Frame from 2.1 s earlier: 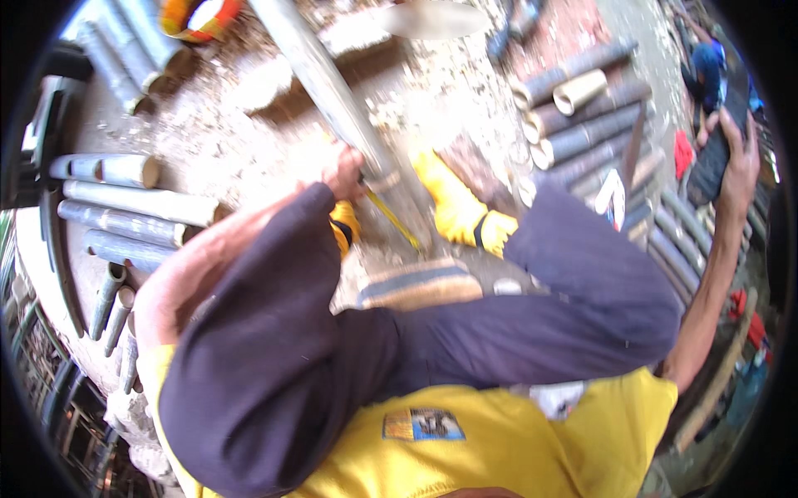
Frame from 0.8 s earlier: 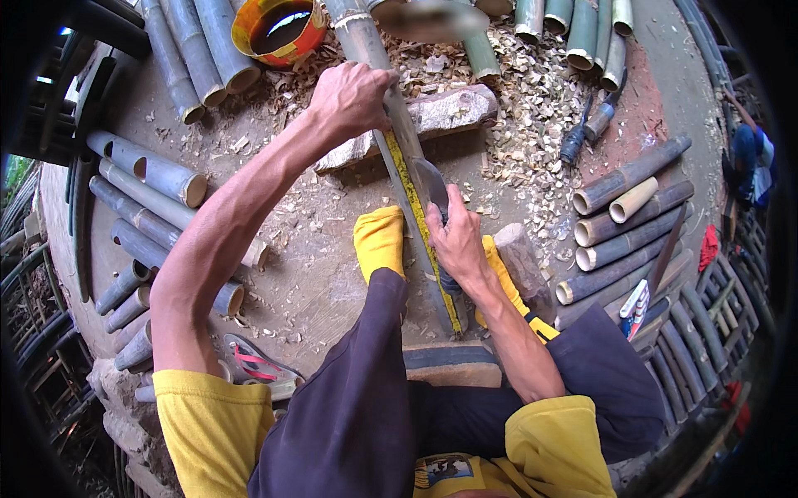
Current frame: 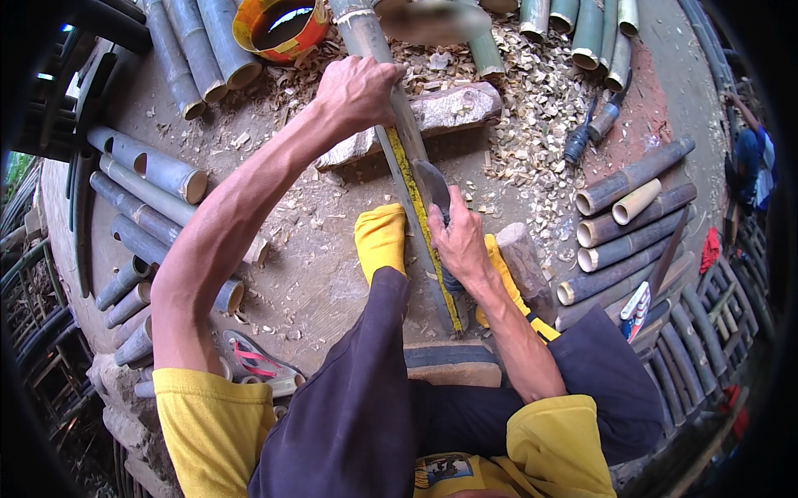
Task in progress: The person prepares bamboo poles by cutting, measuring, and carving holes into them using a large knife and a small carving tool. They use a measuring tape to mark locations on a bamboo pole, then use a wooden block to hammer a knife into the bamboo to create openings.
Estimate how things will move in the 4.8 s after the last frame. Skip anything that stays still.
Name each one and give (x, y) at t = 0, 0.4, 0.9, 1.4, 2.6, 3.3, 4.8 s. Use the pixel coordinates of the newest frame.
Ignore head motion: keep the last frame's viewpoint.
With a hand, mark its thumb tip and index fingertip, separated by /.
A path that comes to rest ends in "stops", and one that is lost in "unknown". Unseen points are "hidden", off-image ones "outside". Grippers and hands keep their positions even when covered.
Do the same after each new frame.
yellow tape measure: (380, 117) (377, 113) (328, 162) (250, 257) (291, 315) stops
small dark-handled carving knife: (443, 222) (498, 212) (605, 144) (618, 131) (618, 139) stops
large long-bladed knife: hidden hidden hidden hidden hidden (563, 101) (570, 124)
left hand: (384, 118)/(389, 85) (383, 117)/(386, 85) (336, 178)/(335, 161) (262, 249)/(263, 254) (223, 229)/(217, 212) (295, 151)/(308, 123) outside
right hand: (432, 207)/(439, 196) (495, 190)/(497, 184) (604, 129)/(627, 128) (590, 110)/(610, 111) (764, 251)/(764, 256) (529, 156)/(542, 148) (524, 168)/(540, 167)

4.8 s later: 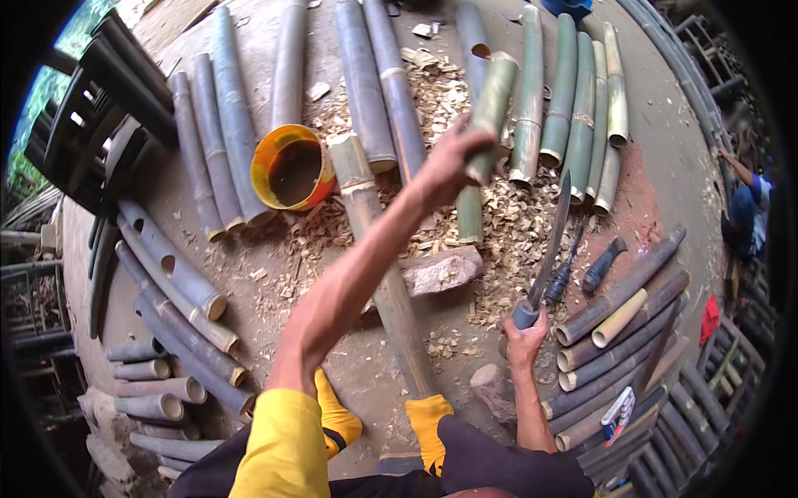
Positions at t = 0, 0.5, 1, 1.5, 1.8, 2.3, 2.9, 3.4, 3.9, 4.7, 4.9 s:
large long-bladed knife: (546, 264) (538, 289) (471, 302) (430, 285) (430, 285) (430, 288) (427, 279) (430, 275) (498, 315) (481, 321) (504, 311)
short green bamboo piece: (490, 116) (342, 376) (318, 381) (401, 429) (403, 418) (390, 419) (379, 418) (376, 411) (386, 416) (393, 418) (371, 389)
left hand: (478, 125)/(469, 109) (346, 349)/(329, 304) (242, 347)/(247, 331) (438, 443)/(424, 440) (447, 434)/(422, 431) (427, 424)/(403, 415) (416, 440)/(391, 432) (411, 431)/(384, 422) (425, 416)/(398, 419) (406, 406)/(386, 410) (371, 368)/(349, 361)
right hand: (500, 314)/(516, 309) (493, 337)/(509, 327) (445, 369)/(458, 349) (416, 355)/(426, 333) (419, 352)/(428, 331) (420, 352)/(430, 332) (414, 352)/(425, 328) (416, 350)/(428, 326) (504, 327)/(509, 319) (518, 318)/(514, 309) (554, 319)/(556, 308)

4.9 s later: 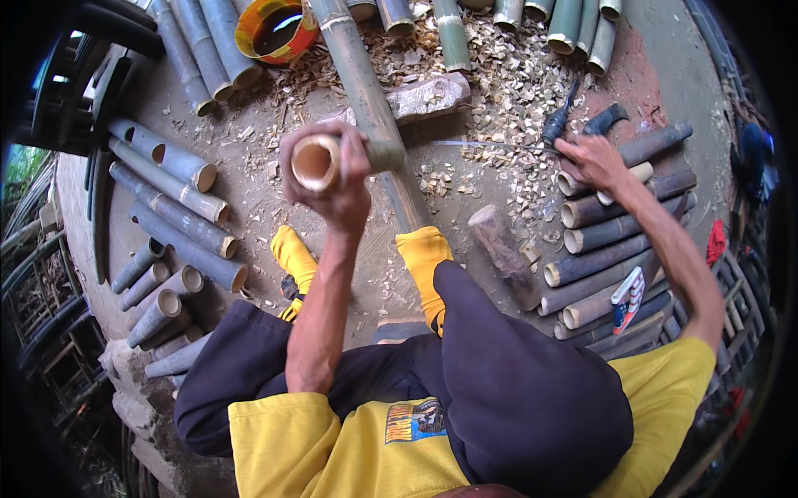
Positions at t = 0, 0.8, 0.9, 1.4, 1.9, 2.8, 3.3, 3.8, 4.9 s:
large long-bladed knife: (505, 147) (526, 189) (526, 171) (379, 102) (241, 72) (326, 146) (330, 156) stops
short green bamboo piece: (352, 158) (417, 67) (425, 34) (421, 11) stops
wooden mallet block: (504, 255) (504, 255) (504, 255) (500, 239) (512, 241) (486, 169) (448, 168) (455, 84) (397, 101)
left hand: (353, 136)/(329, 127) (444, 88)/(404, 69) (455, 62)/(402, 29) (398, 156)/(392, 150) (220, 110)/(216, 97) (285, 170)/(274, 177) (293, 172)/(278, 179) (295, 176)/(283, 179) (304, 173)/(287, 178)
right hand: (558, 161)/(559, 149) (523, 233)/(521, 236) (522, 224)/(527, 222) (498, 270)/(526, 233) (504, 280)/(530, 242) (471, 207)/(511, 141) (447, 202)/(467, 129) (455, 156)/(487, 61) (411, 162)/(420, 76)

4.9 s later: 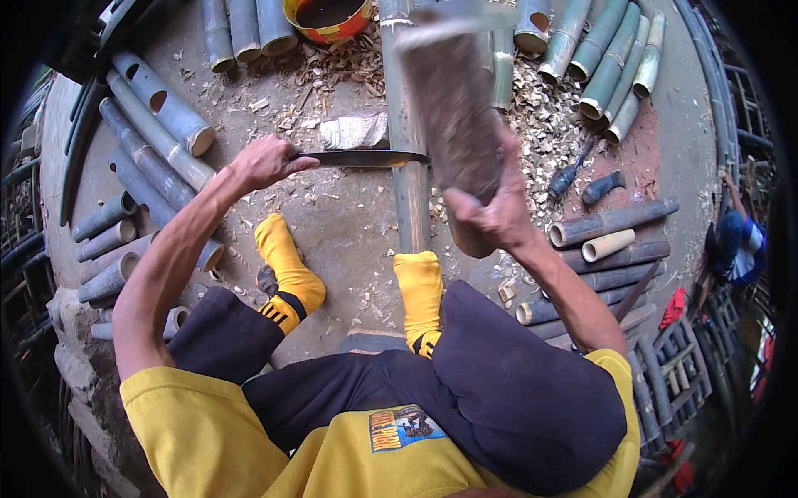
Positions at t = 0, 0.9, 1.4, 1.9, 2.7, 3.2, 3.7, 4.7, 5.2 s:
large long-bladed knife: (339, 158) (337, 215) (337, 209) (337, 198) (340, 193) (329, 198) (336, 169) (328, 155) (322, 158)
wooden mallet block: (454, 131) (467, 222) (462, 215) (418, 256) (422, 345) (424, 208) (493, 252) (494, 86) (414, 153)
left hand: (314, 167)/(291, 167) (284, 220)/(281, 207) (285, 213)/(281, 204) (286, 196)/(285, 188) (283, 193)/(284, 186) (284, 200)/(286, 187) (274, 203)/(276, 181) (267, 171)/(269, 163) (273, 172)/(271, 165)
right hand: (450, 195)/(478, 111) (459, 266)/(492, 224) (457, 259)/(486, 215) (472, 258)/(445, 233) (448, 295)/(432, 288) (461, 244)/(462, 189) (489, 290)/(514, 246) (455, 143)/(503, 38) (442, 196)/(450, 118)

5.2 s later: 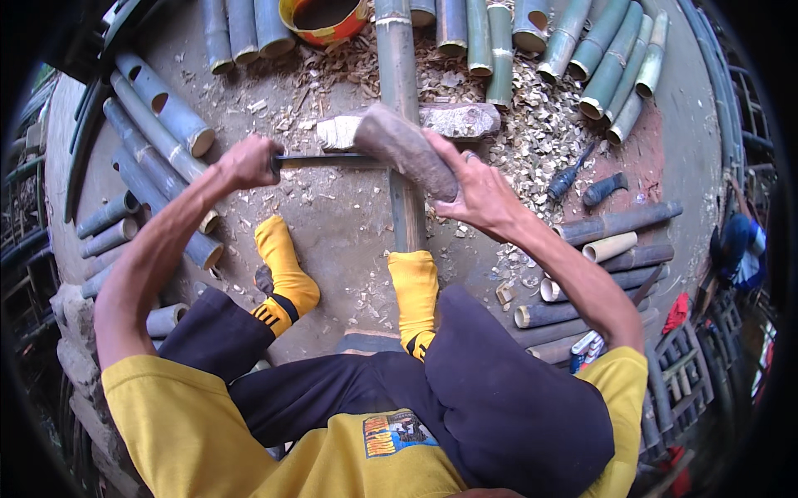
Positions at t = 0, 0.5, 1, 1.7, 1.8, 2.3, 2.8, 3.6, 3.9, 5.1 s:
large long-bladed knife: (319, 158) (340, 208) (265, 186) (332, 198) (329, 195) (331, 196) (325, 161) (343, 198) (340, 162) (345, 196)
wooden mallet block: (408, 153) (502, 195) (488, 223) (435, 253) (426, 225) (416, 296) (462, 165) (507, 187) (507, 175) (490, 185)
left hand: (270, 172)/(268, 165) (286, 204)/(285, 199) (273, 195)/(269, 185) (271, 197)/(271, 190) (270, 195)/(271, 187) (270, 194)/(272, 186) (275, 194)/(271, 178) (294, 208)/(288, 197) (285, 184)/(281, 173) (291, 195)/(290, 189)
right hand: (437, 197)/(444, 118) (488, 220)/(528, 159) (476, 250)/(516, 195) (465, 270)/(465, 231) (461, 260)/(441, 228) (449, 251)/(428, 236) (464, 217)/(495, 153) (497, 219)/(537, 157) (497, 215)/(539, 146) (477, 242)/(525, 187)

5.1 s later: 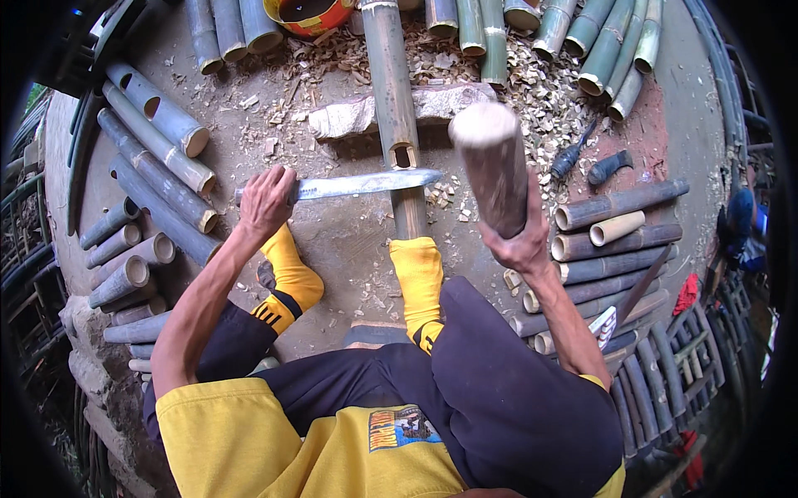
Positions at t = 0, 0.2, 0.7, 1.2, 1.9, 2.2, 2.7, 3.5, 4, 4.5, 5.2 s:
small dark-handled carving knife: (608, 167) (608, 167) (608, 167) (608, 167) (608, 167) (608, 167) (608, 167) (626, 177) hidden hidden hidden
large long-bladed knife: (344, 186) (339, 183) (330, 89) (574, 138) (557, 121) (557, 121) (557, 121) (557, 121) (557, 121) hidden hidden
wooden mallet block: (493, 168) (442, 251) (483, 198) (503, 212) (503, 212) (503, 212) (503, 212) (503, 212) hidden hidden hidden
pale green bamboo pole: (555, 27) (555, 27) (555, 27) (555, 27) (579, 5) outside outside stops
left hand: (290, 188)/(289, 182) (286, 184)/(286, 177) (369, 153)/(368, 153) (404, 176)/(395, 150) (393, 176)/(379, 148) (389, 175)/(375, 150) (385, 169)/(374, 145) (375, 167)/(361, 141) (425, 206)/(416, 180) (428, 265)/(425, 243) (418, 269)/(414, 250)
right hand: (482, 228)/(528, 169) (463, 266)/(482, 242) (461, 243)/(506, 197) (537, 196)/(558, 194) (553, 69)/(553, 53) (546, 31)/(554, 21) (471, 42)/(487, 16) (624, 176)/(641, 184) (527, 284)/(538, 270) (500, 322)/(514, 305) (494, 332)/(509, 316)

